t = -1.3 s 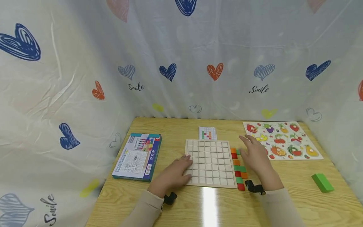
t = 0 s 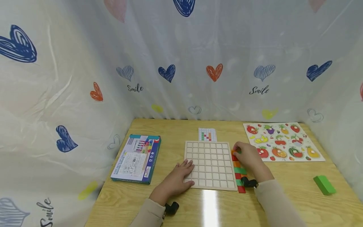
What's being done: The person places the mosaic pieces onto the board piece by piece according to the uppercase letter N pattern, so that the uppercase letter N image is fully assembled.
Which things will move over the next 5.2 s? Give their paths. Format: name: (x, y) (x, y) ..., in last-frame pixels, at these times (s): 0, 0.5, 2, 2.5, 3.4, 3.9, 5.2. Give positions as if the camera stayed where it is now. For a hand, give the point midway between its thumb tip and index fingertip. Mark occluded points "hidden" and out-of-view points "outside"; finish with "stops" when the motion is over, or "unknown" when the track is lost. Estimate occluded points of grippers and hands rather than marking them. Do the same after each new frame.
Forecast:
orange square tile: (233, 153) (215, 154) stops
orange square tile: (237, 164) (237, 164) (237, 164) (237, 164) (236, 163) (236, 161) (214, 162)
right hand: (232, 152) (215, 152) (237, 159) (236, 165) (238, 164) (237, 161) (214, 161)

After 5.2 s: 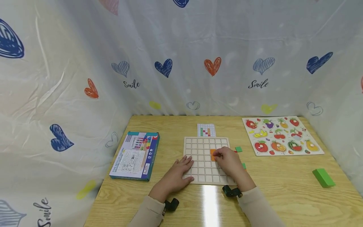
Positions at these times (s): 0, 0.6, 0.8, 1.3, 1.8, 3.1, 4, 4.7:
orange square tile: (244, 172) (244, 172) (244, 172) (244, 173) (245, 174) (214, 164) stops
right hand: (213, 157) (234, 156) (245, 164) (242, 175) (242, 176) (214, 164) (234, 157) (235, 153)

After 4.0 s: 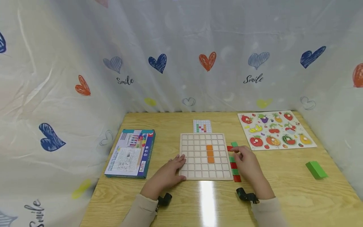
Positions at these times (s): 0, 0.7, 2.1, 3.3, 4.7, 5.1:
red square tile: (229, 148) (230, 149) (212, 165) stops
red square tile: (234, 165) (234, 165) hidden (234, 165) (214, 156) (203, 158)
right hand: (230, 153) (231, 148) (212, 164) (236, 167) (215, 155) (201, 157)

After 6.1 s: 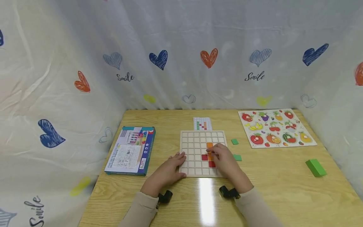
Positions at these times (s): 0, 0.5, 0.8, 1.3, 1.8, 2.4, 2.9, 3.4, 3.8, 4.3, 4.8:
red square tile: (237, 176) (237, 176) (237, 176) (236, 176) (231, 160) (197, 148) (197, 151) stops
green square tile: (235, 142) (235, 142) (235, 142) (235, 142) (235, 142) (235, 142) (235, 142) (235, 142) (234, 141) (232, 142) (194, 144)
right hand: (209, 154) (240, 171) (239, 176) (236, 177) (231, 159) (196, 147) (195, 151) (224, 137) (232, 142) (230, 142) (194, 141)

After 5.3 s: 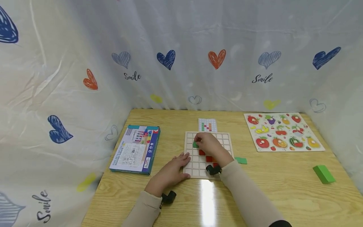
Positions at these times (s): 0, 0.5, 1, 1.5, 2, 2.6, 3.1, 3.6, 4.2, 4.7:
green square tile: (244, 161) (244, 161) (244, 161) (244, 162) (249, 154) (196, 150) stops
right hand: (194, 144) (194, 146) (219, 146) (240, 161) (243, 155) (195, 149) (193, 151) (193, 151) (225, 150) (236, 162)

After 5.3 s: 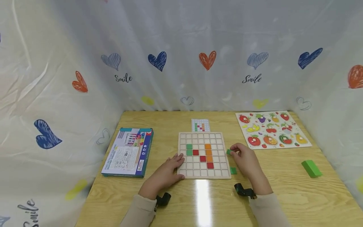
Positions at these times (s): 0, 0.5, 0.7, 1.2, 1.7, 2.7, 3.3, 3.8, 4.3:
green square tile: (229, 152) (192, 155) (189, 157) stops
green square tile: (233, 171) (233, 171) (233, 171) (233, 171) (233, 171) (236, 167) (193, 163) (189, 163) (189, 166)
right hand: (228, 152) (192, 154) (188, 156) (188, 158) (199, 161) (235, 168) (193, 163) (189, 164) (188, 165)

